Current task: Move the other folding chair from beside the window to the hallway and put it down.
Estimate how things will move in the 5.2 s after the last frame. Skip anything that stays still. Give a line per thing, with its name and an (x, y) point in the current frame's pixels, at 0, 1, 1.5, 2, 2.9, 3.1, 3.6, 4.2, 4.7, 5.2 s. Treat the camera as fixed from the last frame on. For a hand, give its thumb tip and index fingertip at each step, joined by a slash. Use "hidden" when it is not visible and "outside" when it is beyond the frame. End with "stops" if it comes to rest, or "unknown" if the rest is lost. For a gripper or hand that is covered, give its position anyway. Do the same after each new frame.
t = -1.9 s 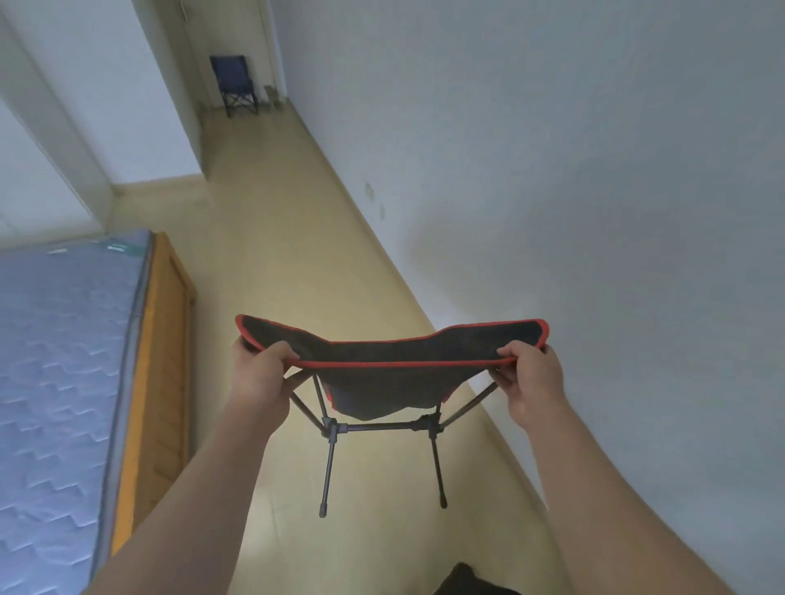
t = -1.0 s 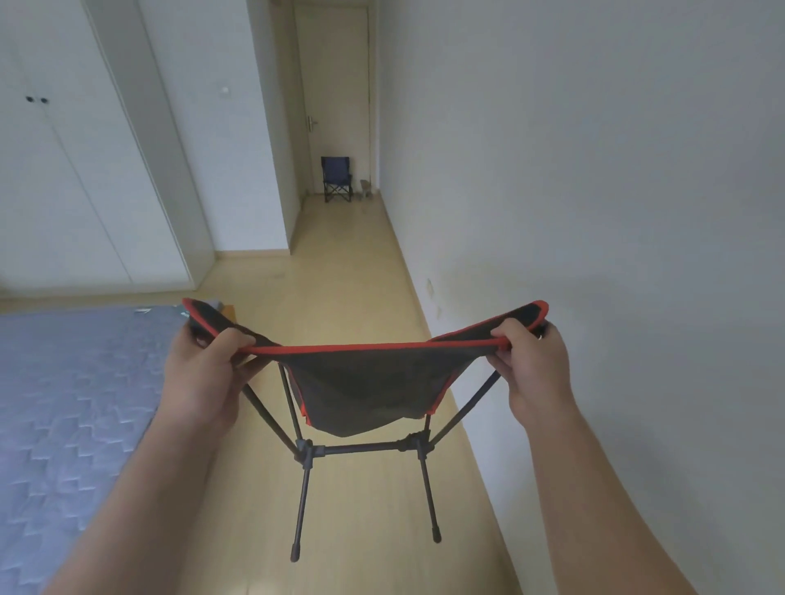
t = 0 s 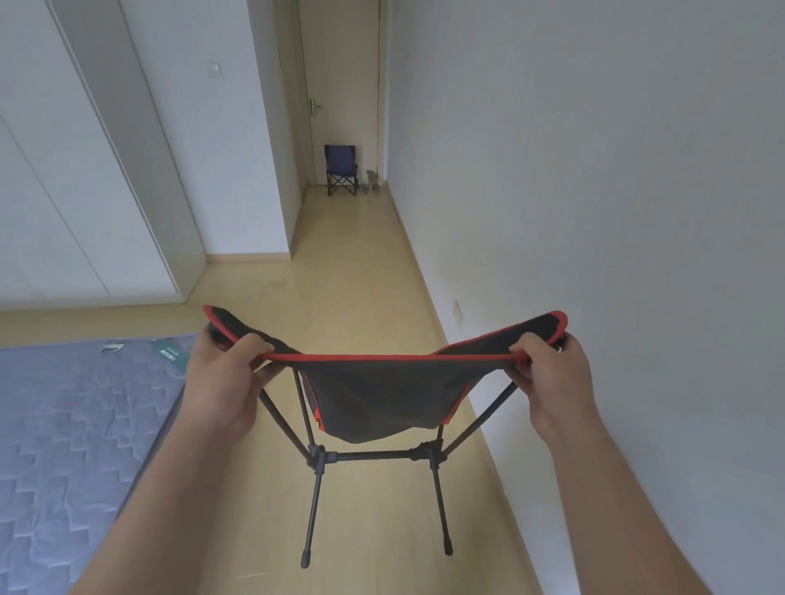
black folding chair with red trim: (383, 395) (363, 233) (348, 199) (348, 179) (336, 149) (334, 146) (345, 142) (347, 133) (344, 126) (349, 122)
left hand: (268, 346)/(259, 330) (306, 210)/(300, 200) (304, 179)/(300, 171) (311, 161)/(308, 154) (308, 136)/(306, 133) (308, 132)/(306, 131) (320, 130)/(316, 130) (324, 122)/(320, 122) (325, 116)/(322, 115) (330, 113)/(328, 111)
right hand: (515, 347)/(527, 333) (427, 213)/(434, 212) (402, 184)/(409, 183) (392, 166)/(397, 166) (370, 140)/(375, 141) (368, 139)/(374, 140) (374, 134)/(377, 136) (373, 125)/(375, 126) (369, 120)/(373, 121) (372, 118)/(375, 119)

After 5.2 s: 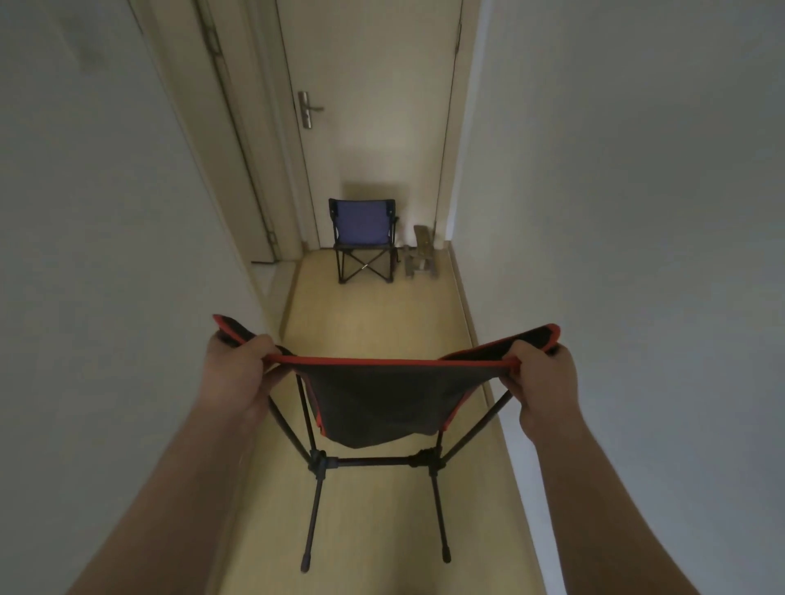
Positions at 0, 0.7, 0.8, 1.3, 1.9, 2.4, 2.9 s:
black folding chair with red trim: (383, 401) (371, 249) (370, 231) (388, 193) (393, 180) (392, 195) (396, 211)
left hand: (278, 348)/(267, 335) (306, 216)/(298, 206) (310, 200)/(303, 191) (338, 168)/(334, 160) (351, 163)/(347, 155) (358, 188)/(352, 182) (362, 212)/(353, 204)
right hand: (508, 355)/(518, 345) (455, 223)/(464, 221) (452, 210)/(461, 207) (452, 180)/(462, 179) (442, 169)/(451, 168) (438, 196)/(447, 192) (439, 220)/(449, 214)

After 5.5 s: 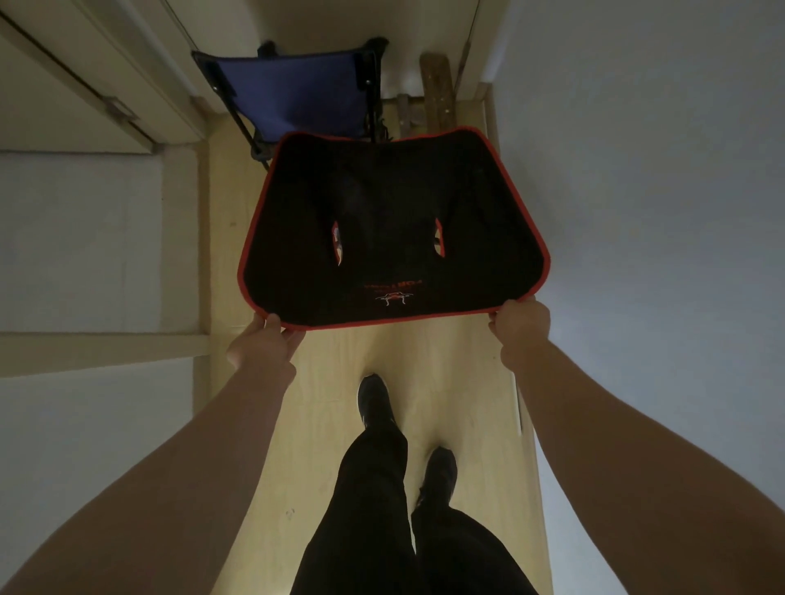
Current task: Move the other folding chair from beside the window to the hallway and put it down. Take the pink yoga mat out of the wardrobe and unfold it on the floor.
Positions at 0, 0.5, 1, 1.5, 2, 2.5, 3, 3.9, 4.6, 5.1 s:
black folding chair with red trim: (392, 233) (389, 220) (362, 254) (362, 254) (362, 254) hidden hidden hidden hidden hidden
right hand: (503, 311)/(501, 301) (491, 291)/(490, 288) (493, 12)/(456, 24) unknown

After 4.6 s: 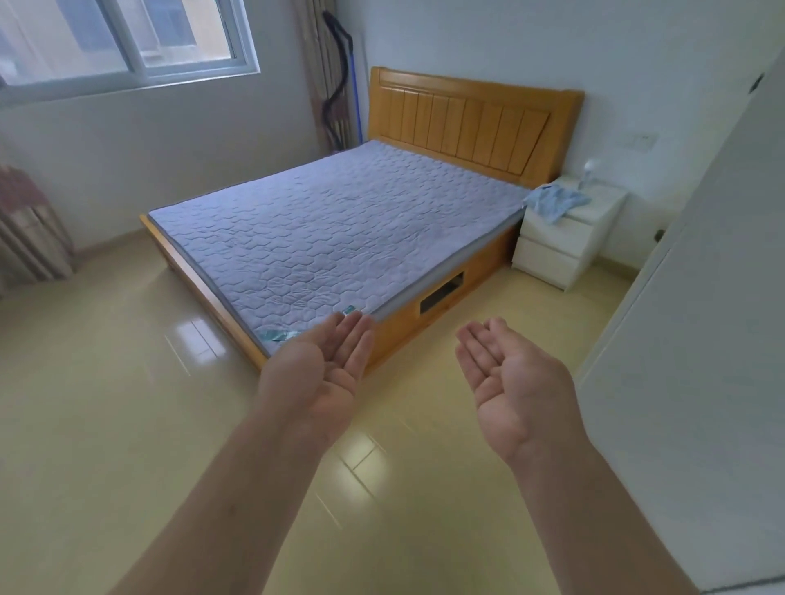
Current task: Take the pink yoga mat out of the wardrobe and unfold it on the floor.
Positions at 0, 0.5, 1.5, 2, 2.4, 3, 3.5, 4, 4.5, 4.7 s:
white wardrobe door with black knob: hidden (733, 201) (733, 201) (733, 201) (733, 201) (733, 201) (733, 201) outside outside (767, 83)
left hand: (339, 327)/(355, 320) (401, 206)/(407, 207) (509, 113)/(513, 116) (560, 102)/(565, 105) (617, 105)/(623, 108) (697, 87)/(705, 89) (724, 74)/(747, 74) (737, 82)/(766, 74) (686, 78)/(694, 62) (666, 71)/(671, 60)
right hand: (488, 323)/(477, 323) (493, 209)/(490, 217) (564, 121)/(563, 121) (600, 115)/(599, 115) (647, 120)/(648, 120) (703, 98)/(712, 110) (691, 85)/(709, 86) (680, 80)/(698, 83) (667, 96)/(686, 99) (659, 92)/(664, 88)

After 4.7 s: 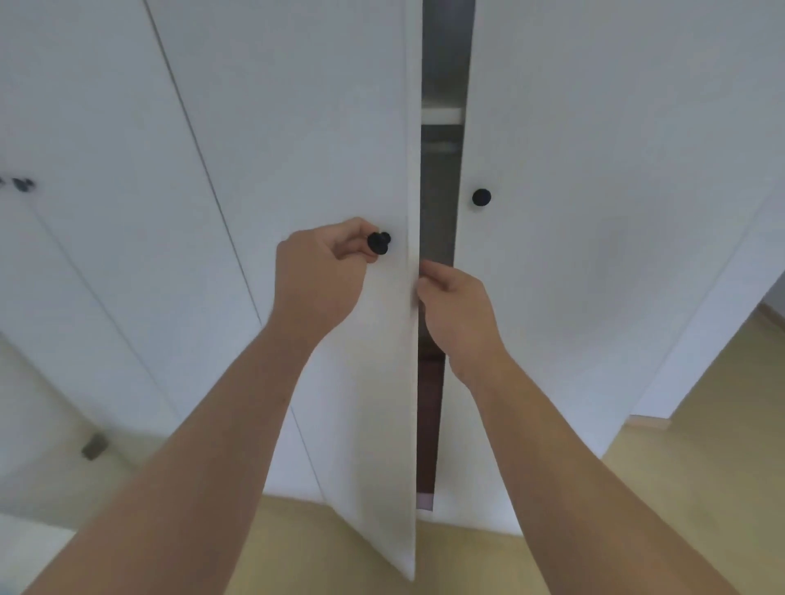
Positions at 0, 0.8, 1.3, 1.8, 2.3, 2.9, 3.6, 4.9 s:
white wardrobe door with black knob: (313, 209) (276, 271) (182, 285) (99, 286) (76, 284) (94, 286) stops
left hand: (356, 263)/(385, 238) (290, 377)/(296, 331) (125, 431)/(142, 376) outside outside (168, 368)/(192, 363) (414, 242)/(428, 241) (469, 240)/(483, 246)
right hand: (427, 285)/(401, 280) (338, 352)/(307, 321) (198, 402)/(153, 362) (80, 410)/(26, 362) (47, 410)/outside (255, 306)/(242, 311) (498, 236)/(493, 226) (515, 231)/(501, 233)

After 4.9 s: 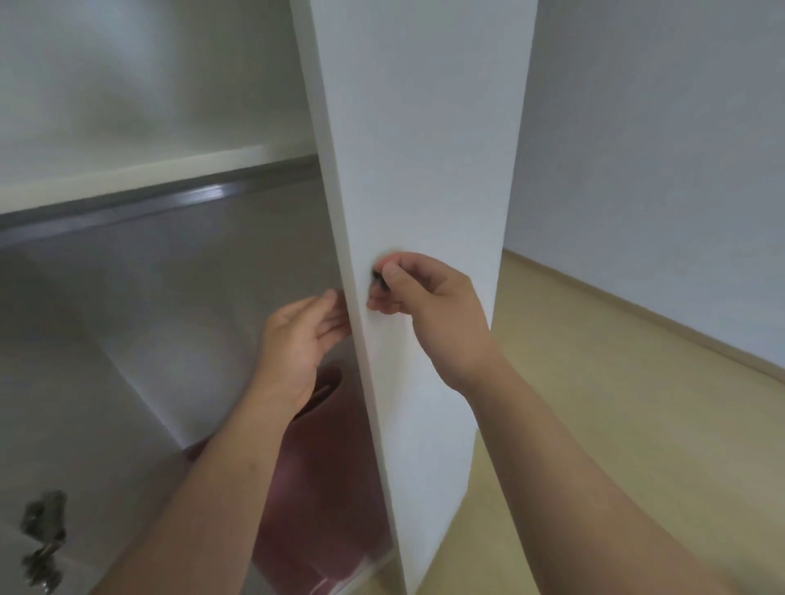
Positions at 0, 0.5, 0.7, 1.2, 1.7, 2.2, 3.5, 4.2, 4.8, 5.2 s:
white wardrobe door with black knob: (423, 233) (457, 279) (492, 293) (611, 297) (678, 263) (696, 237) (587, 314) stops
left hand: (333, 294)/(358, 296) (398, 315)/(415, 331) (456, 329)/(477, 345) (665, 361)/(688, 352) outside/(774, 312) outside (371, 416)/(380, 415) (319, 410)/(319, 405) (310, 438)/(309, 429) (312, 474)/(308, 461)
right hand: (393, 270)/(377, 276) (462, 329)/(450, 324) (503, 346)/(489, 331) (681, 363)/(661, 384) outside outside/(783, 300) (439, 422)/(443, 429) (371, 390)/(364, 403) (361, 417)/(361, 430) (345, 453)/(339, 455)

